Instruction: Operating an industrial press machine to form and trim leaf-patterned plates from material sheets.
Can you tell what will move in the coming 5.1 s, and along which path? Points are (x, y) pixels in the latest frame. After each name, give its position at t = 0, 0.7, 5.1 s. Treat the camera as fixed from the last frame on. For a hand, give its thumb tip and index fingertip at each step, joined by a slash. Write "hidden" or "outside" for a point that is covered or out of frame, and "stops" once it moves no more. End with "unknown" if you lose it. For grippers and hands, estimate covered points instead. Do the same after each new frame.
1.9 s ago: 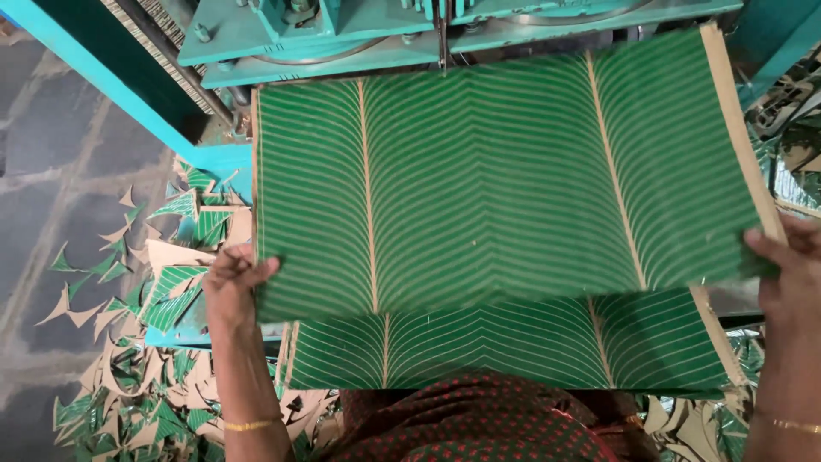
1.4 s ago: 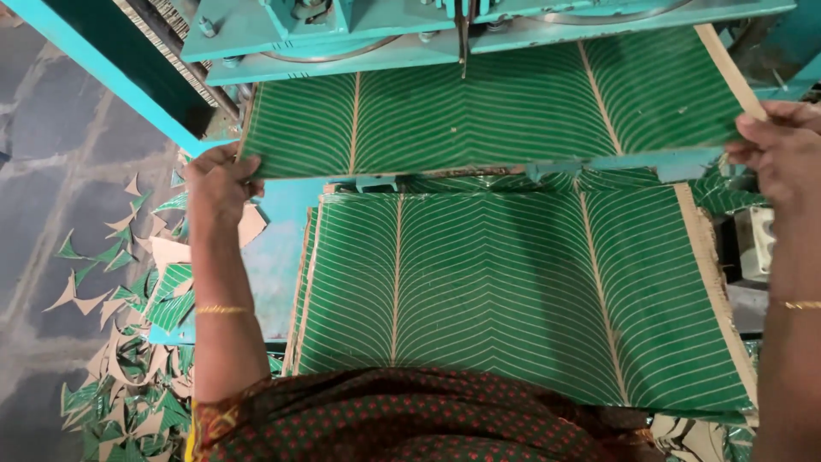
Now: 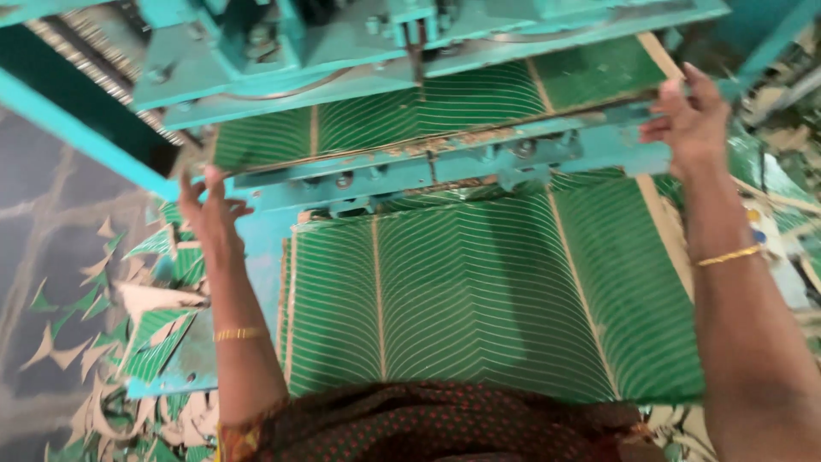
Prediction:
green leaf-patterned sheet: (436, 105) (394, 102) hidden
green leaf-patterned sheet: (477, 298) (477, 298) (497, 227)
left hand: (213, 171)/(182, 173) (346, 301)/(318, 277) (232, 241)/(179, 216)
right hand: (666, 82)/(682, 65) (715, 242)/(749, 226) unknown

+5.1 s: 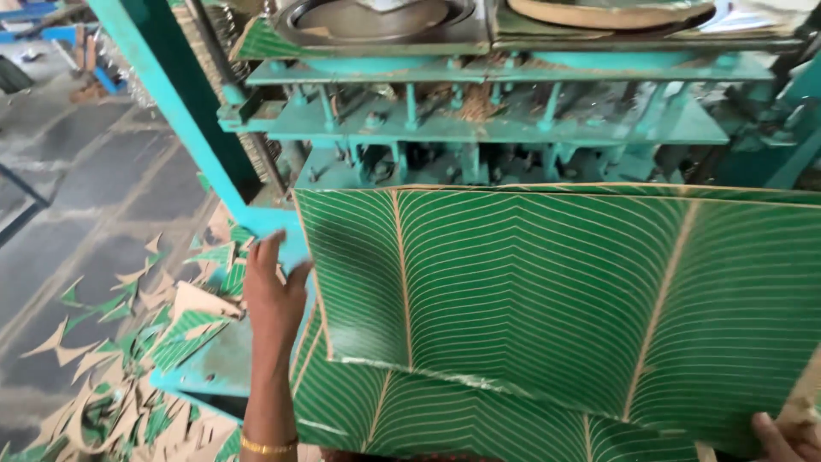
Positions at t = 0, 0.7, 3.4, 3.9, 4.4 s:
green leaf-patterned sheet: (532, 302) (547, 318) (532, 215) (522, 120) (508, 28)
left hand: (316, 263)/(288, 233) (633, 51)/(640, 37) (274, 322)/(266, 301) (187, 153)/(189, 137) (243, 20)/(241, 18)

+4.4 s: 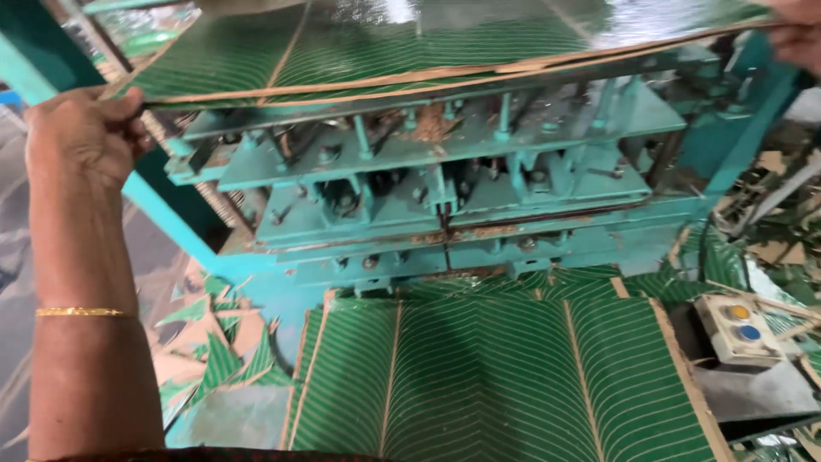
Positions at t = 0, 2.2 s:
green leaf-patterned sheet: (436, 45) (398, 64)
left hand: (134, 90)/(133, 88) (296, 339)/(276, 321)

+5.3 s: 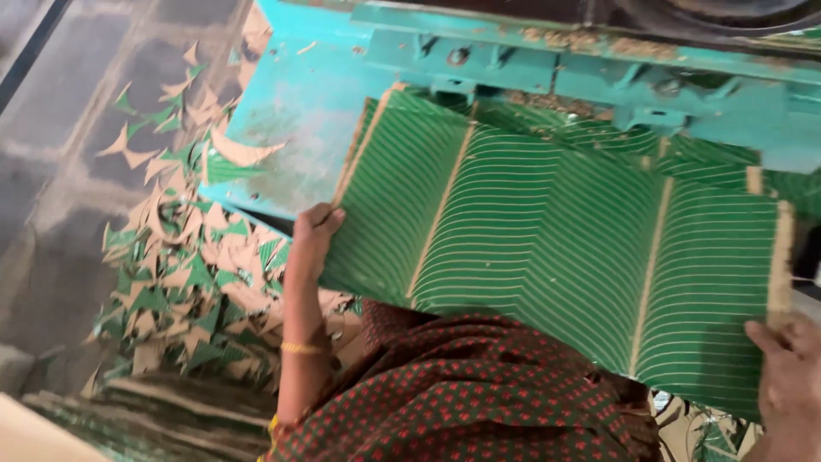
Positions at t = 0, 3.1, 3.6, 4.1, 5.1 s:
green leaf-patterned sheet: (552, 244) (586, 147) (602, 122) (617, 65) (607, 17)
left hand: (341, 213)/(338, 221) (357, 185)/(351, 137) (323, 144)/(343, 124) (347, 89)/(348, 62) (367, 19)/(360, 13)

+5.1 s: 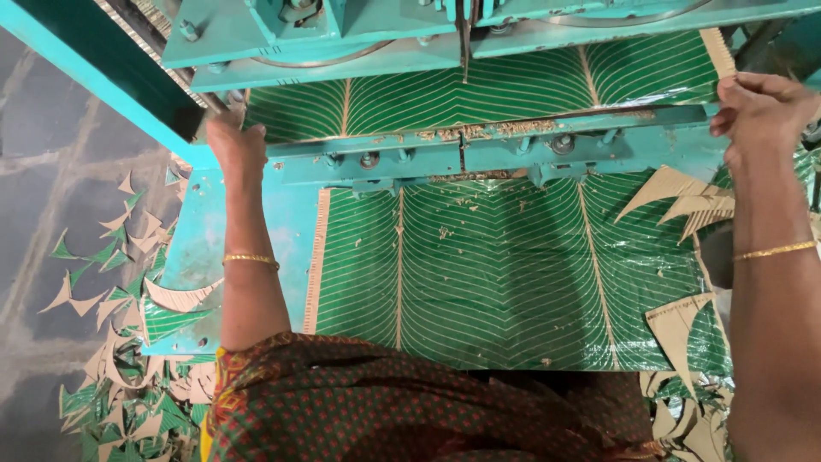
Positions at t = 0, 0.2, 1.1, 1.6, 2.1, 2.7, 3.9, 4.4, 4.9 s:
green leaf-patterned sheet: (500, 273) (500, 273) (500, 273) (500, 273) (500, 273) (528, 275) (632, 378) (453, 282) outside
control box with yellow and blue buttons: (777, 236) (777, 236) (777, 236) (777, 236) (777, 236) (805, 234) outside hidden hidden
left hand: (262, 126)/(254, 122) (258, 125)/(246, 116) (327, 269)/(299, 254) (339, 282)/(307, 260) (349, 301)/(295, 288) (345, 318)/(326, 311) (365, 319)/(367, 288) (286, 314)/(278, 312) (270, 334)/(215, 332)
right hand: (725, 80)/(736, 74) (722, 78)/(728, 74) (742, 239)/(775, 224) (734, 265)/(786, 247) (744, 273)/(785, 271) (771, 263)/outside outside unknown

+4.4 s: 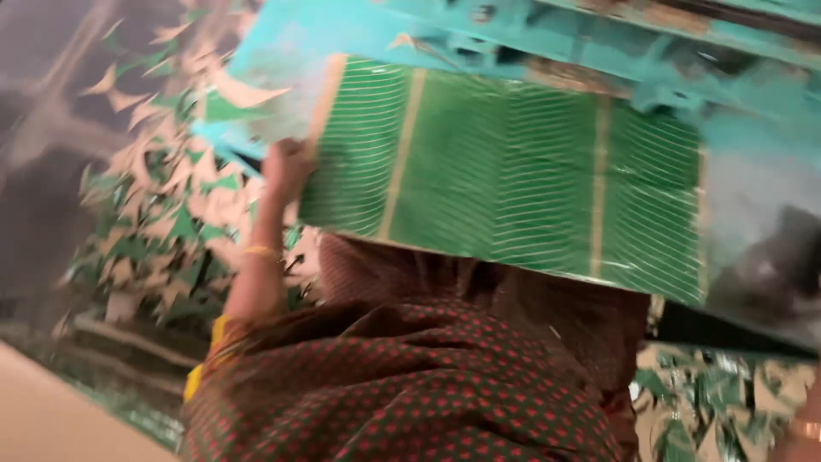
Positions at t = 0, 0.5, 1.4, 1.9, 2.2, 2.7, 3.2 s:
green leaf-patterned sheet: (507, 173) outside stops
brown-backed leaf-patterned sheets: (58, 417) (58, 417) (58, 417) (58, 417) outside outside (65, 364)
left hand: (311, 162)/(303, 158) (298, 165)/(249, 137) outside outside outside outside (175, 426)/outside

